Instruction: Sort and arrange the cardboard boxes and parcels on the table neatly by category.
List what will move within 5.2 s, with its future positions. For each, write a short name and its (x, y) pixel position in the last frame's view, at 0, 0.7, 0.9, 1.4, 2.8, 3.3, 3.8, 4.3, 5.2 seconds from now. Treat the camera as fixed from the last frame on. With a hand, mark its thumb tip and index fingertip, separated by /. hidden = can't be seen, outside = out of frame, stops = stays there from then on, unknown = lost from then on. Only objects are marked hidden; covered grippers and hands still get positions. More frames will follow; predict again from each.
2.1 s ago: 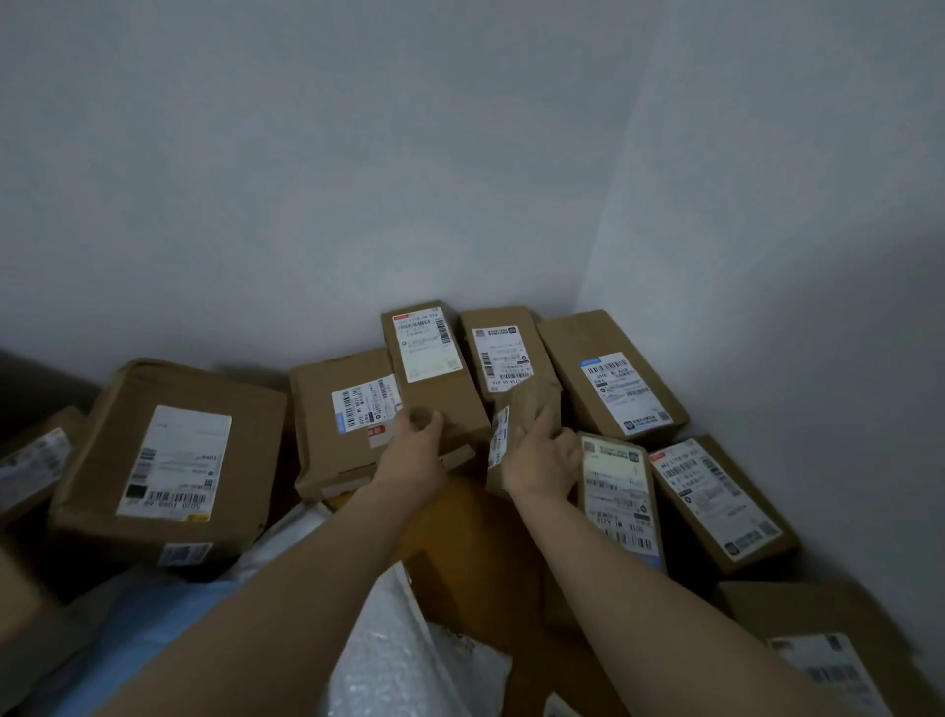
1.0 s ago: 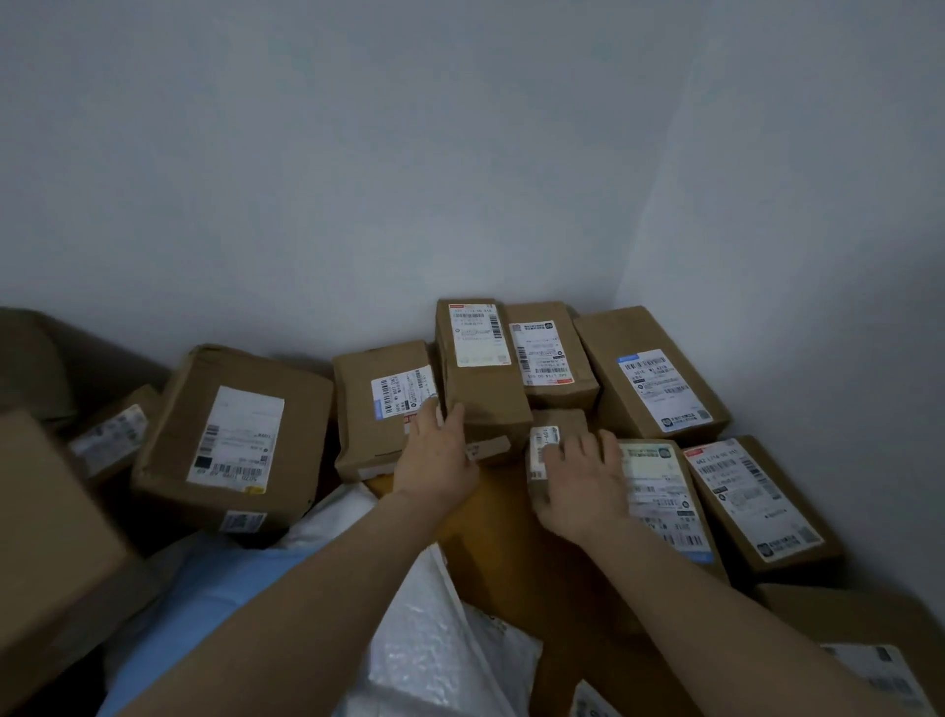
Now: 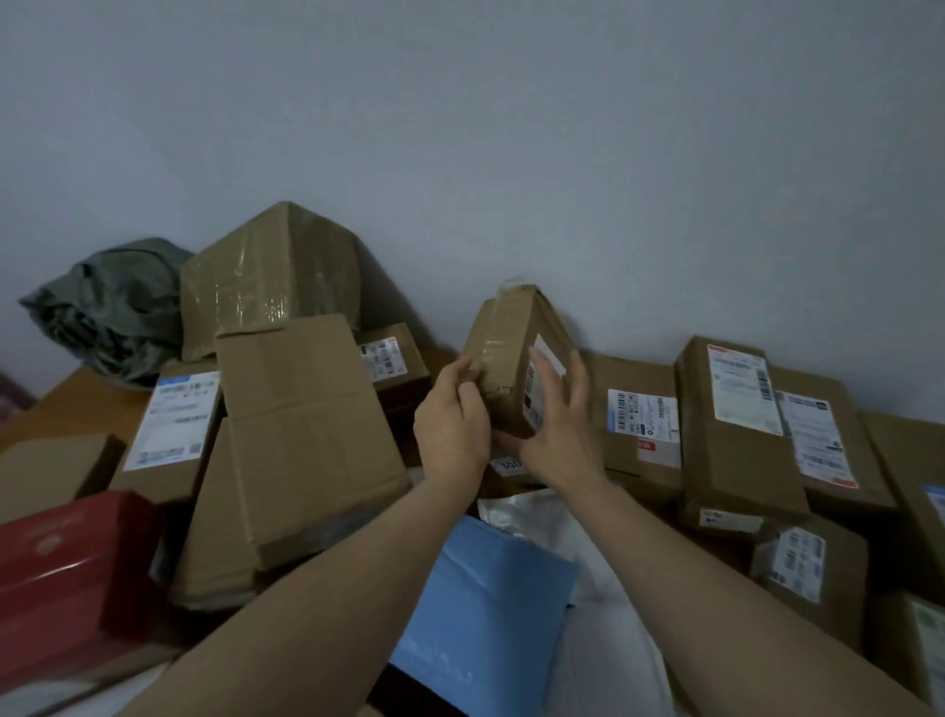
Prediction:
square cardboard box with yellow-marked label: (520, 370) (516, 362) (514, 377) (509, 383) stops
long cardboard box with number sticker: (310, 436) (310, 436) (310, 436) (324, 450) (560, 494) stops
large tape-wrapped cardboard box: (273, 273) (273, 273) (273, 273) (273, 273) (273, 273) (273, 273) (269, 290) (295, 286) (236, 352)
cardboard box with blue-striped label: (170, 432) (170, 432) (170, 432) (170, 432) (170, 432) (97, 444) (90, 433) stops
left hand: (456, 376)/(467, 354) (465, 329)/(481, 376) (468, 357)/(452, 396) (365, 331)/(349, 311) (84, 498)/(48, 481) (29, 436)/(8, 479) (175, 309)/(162, 304) (243, 221)/(234, 238) (167, 331)/(155, 344)
right hand: (493, 428)/(531, 350) (503, 413)/(482, 354) (478, 434)/(470, 377) (428, 385)/(430, 368) (199, 478)/(235, 403) (136, 426)/(166, 404) (348, 249)/(383, 269) (298, 254)/(333, 271) (207, 386)/(188, 345)

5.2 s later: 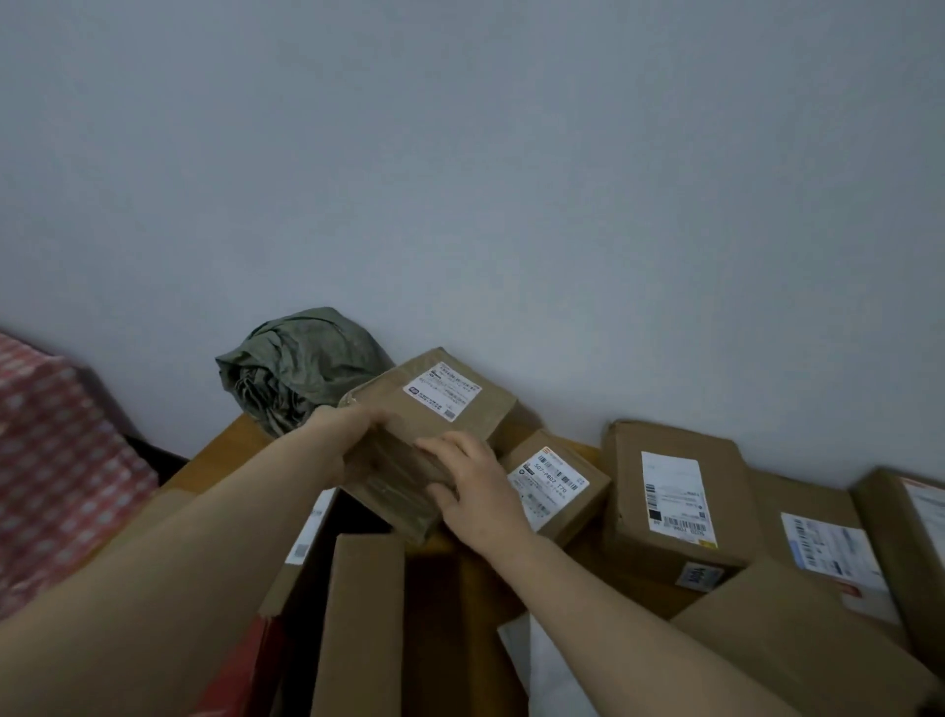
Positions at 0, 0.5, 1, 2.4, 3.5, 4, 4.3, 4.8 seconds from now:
long cardboard box with number sticker: (805, 643) (805, 643) (805, 643) (805, 643) (616, 621) (479, 631) (472, 637) (472, 637)
large tape-wrapped cardboard box: (425, 436) (442, 429) (460, 439) (420, 431) stops
narrow cardboard box: (360, 625) (360, 625) (360, 625) (360, 625) (360, 625) (360, 625) (351, 669) (344, 644)
cardboard box with blue-striped label: (306, 540) (306, 540) (306, 540) (306, 540) (306, 540) (306, 540) (267, 523) (249, 527)
left hand: (396, 418)/(369, 425) (403, 428)/(384, 423) (398, 447)/(391, 450) (632, 579)/(615, 524) (615, 675)/(575, 638) (406, 580)/(404, 539) (292, 582)/(290, 561) (259, 594)/(237, 589)
right hand: (430, 480)/(414, 435) (453, 484)/(458, 458) (473, 499)/(486, 459) (724, 555)/(745, 507) (640, 654)/(636, 600) (519, 616)/(541, 556) (344, 676)/(386, 573) (268, 668)/(377, 539)

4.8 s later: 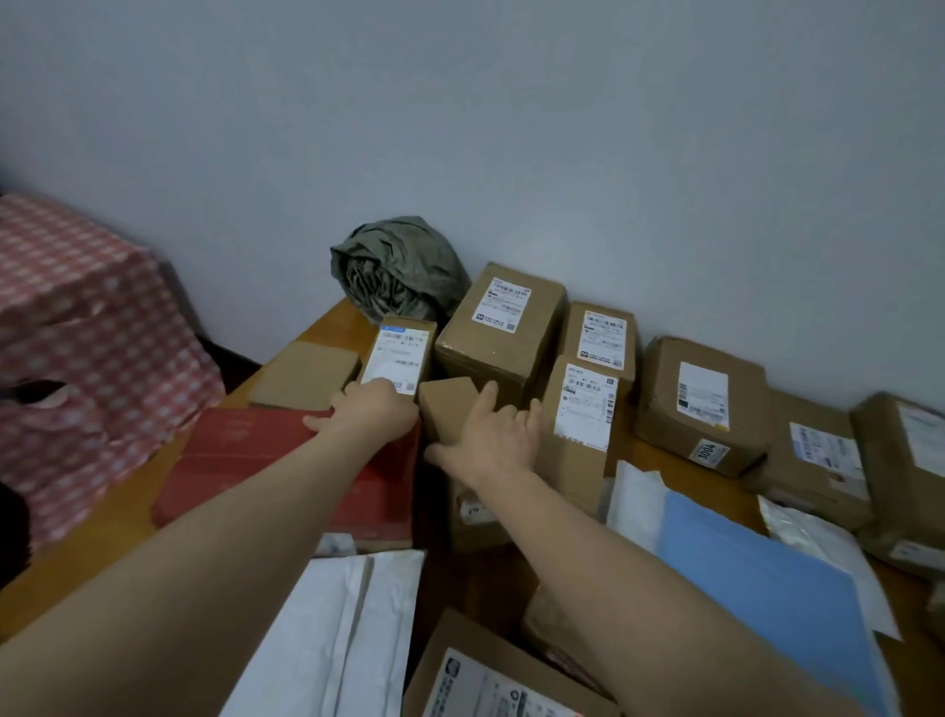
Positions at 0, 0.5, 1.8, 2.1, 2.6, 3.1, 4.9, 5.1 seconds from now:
narrow cardboard box: (461, 451) (501, 373) (458, 410) (447, 429) (429, 454) stops
small cardboard box with orange patch: (304, 375) (304, 375) (321, 368) (321, 370) (320, 361) (323, 304) (327, 346) (327, 346)
red and brown cardboard box: (273, 473) (273, 473) (273, 473) (273, 473) (273, 473) (273, 473) (272, 466) (236, 426)
left hand: (414, 400)/(385, 404) (490, 331)/(485, 368) (343, 399)/(277, 344) (335, 405)/(263, 353) (344, 377)/(286, 350) (264, 300)/(302, 332) (212, 448)/(194, 426) (188, 374)/(173, 358)
right hand: (426, 443)/(495, 376) (537, 366)/(525, 372) (426, 425)/(479, 362) (420, 416)/(471, 370) (375, 359)/(382, 331) (355, 294)/(385, 294) (373, 441)/(382, 415) (358, 376)/(378, 368)

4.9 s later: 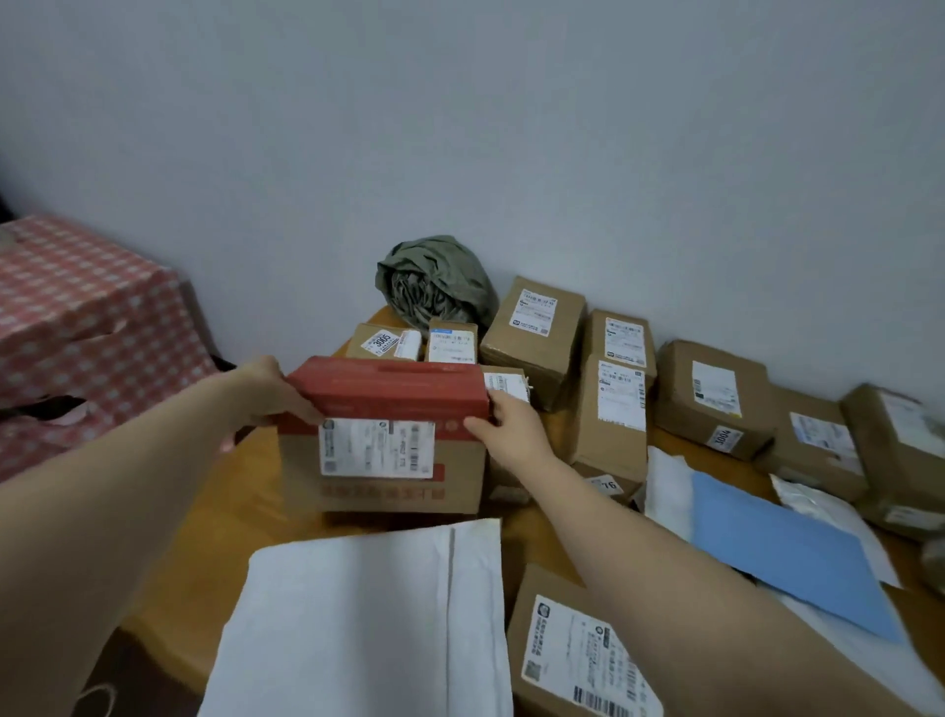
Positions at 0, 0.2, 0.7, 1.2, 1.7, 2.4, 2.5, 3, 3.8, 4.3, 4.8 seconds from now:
red and brown cardboard box: (384, 436) (385, 411) (331, 452) (349, 459) (357, 437) (335, 423) stops
large white mailer: (347, 628) (347, 628) (347, 628) (347, 628) (347, 628) outside outside (650, 664) outside stops
white padded mailer with yellowish tape: (480, 614) (480, 614) (480, 614) (480, 614) (480, 614) outside outside (808, 580) (895, 645) stops
flat cardboard box with white label: (583, 653) (583, 653) (583, 653) (583, 653) (583, 653) (583, 653) (583, 653) (543, 642) (479, 623) (414, 619) (288, 576)
cardboard box with yellow tape: (640, 574) (640, 574) (640, 574) (640, 574) (640, 574) (640, 574) (640, 574) (648, 579) (661, 586) (623, 582) (488, 584)
left hand: (321, 426)/(297, 410) (308, 359)/(279, 351) (256, 383)/(225, 383) (333, 441)/(327, 353) (330, 484)/(385, 425) (356, 688)/(394, 577) (359, 695)/(385, 599) (682, 474)/(649, 437) (438, 675)/(532, 557) outside/(531, 597) (321, 653)/(400, 534)
right hand: (461, 418)/(463, 398) (450, 362)/(461, 357) (388, 398)/(392, 409) (430, 490)/(449, 471) (391, 633)/(492, 540) (419, 663)/(514, 565) (426, 658)/(529, 571) (748, 716)/(800, 704) (635, 635)/(641, 601) (618, 623)/(643, 511) (494, 553)/(561, 517)

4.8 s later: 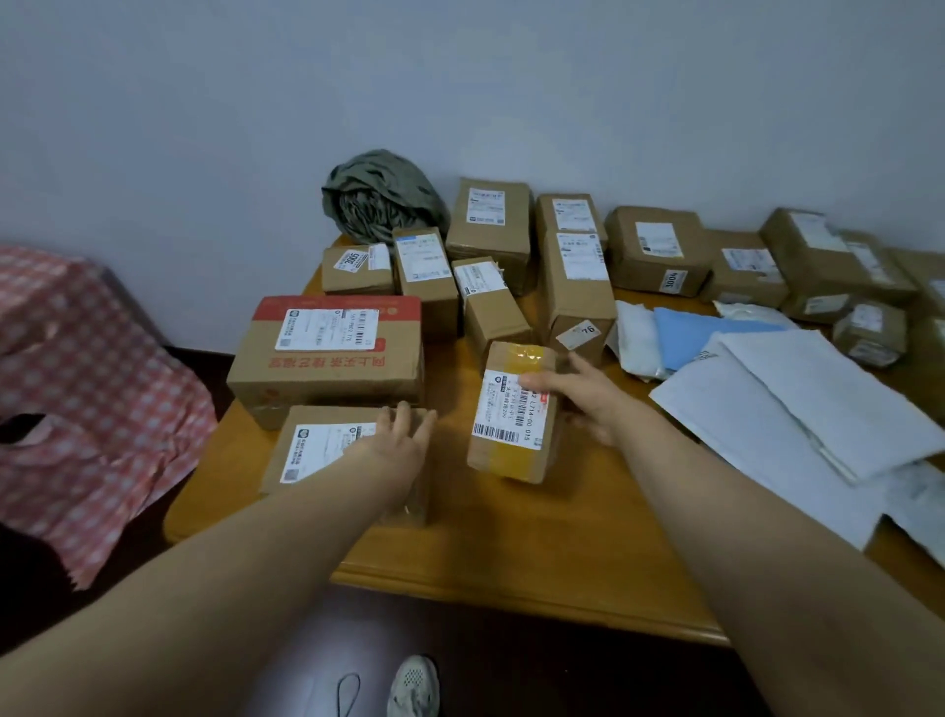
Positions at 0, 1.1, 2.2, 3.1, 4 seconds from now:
large white mailer: (760, 444) (736, 402) (830, 313) (631, 438) (570, 452)
flat cardboard box with white label: (343, 461) hidden hidden (364, 451) (364, 451)
cardboard box with yellow tape: (515, 411) (476, 456) stops
glossy white bubble mailer: (786, 469) (786, 469) (786, 469) (788, 484) (793, 536)
left hand: (393, 503)/(429, 402) (630, 440)/(629, 348) (787, 276)/(757, 283) (707, 521)/(685, 444) (701, 509)/(676, 442)
right hand: (516, 382)/(559, 354) (758, 416)/(794, 380) outside (779, 494)/(803, 481) (757, 595)/(746, 542)

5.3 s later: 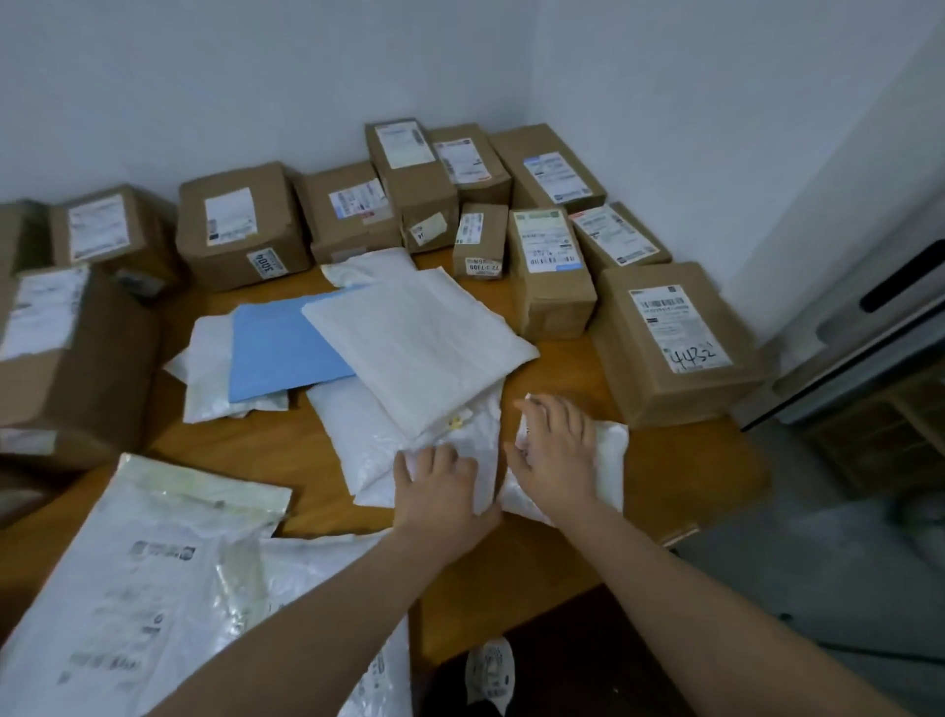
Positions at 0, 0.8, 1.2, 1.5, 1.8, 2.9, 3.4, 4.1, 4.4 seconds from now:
white padded mailer with yellowish tape: (421, 343) (405, 269) (455, 307) (433, 339) (428, 331) (428, 331) (435, 330) (429, 385) (418, 393)
small white printed pouch: (569, 466) (515, 453) (515, 453) (515, 453) (515, 453) (564, 460) (572, 423) stops
white plastic mailer: (443, 451) (443, 451) (443, 451) (443, 451) (441, 465) (472, 531) (468, 529) (489, 534) (493, 557)
left hand: (498, 498)/(473, 454) (373, 434)/(341, 350) (328, 447)/(354, 397) (399, 461)/(370, 389) (429, 435)/(422, 382) (474, 456)/(451, 362) (479, 413)/(462, 347) (415, 403)/(406, 364) (370, 426)/(339, 362)
right hand: (507, 448)/(519, 414) (464, 279)/(460, 266) (498, 291)/(502, 290) (464, 403)/(468, 397) (453, 421)/(460, 412) (539, 493)/(567, 443) (469, 526)/(488, 491) (483, 495)/(506, 452) (417, 454)/(433, 407)

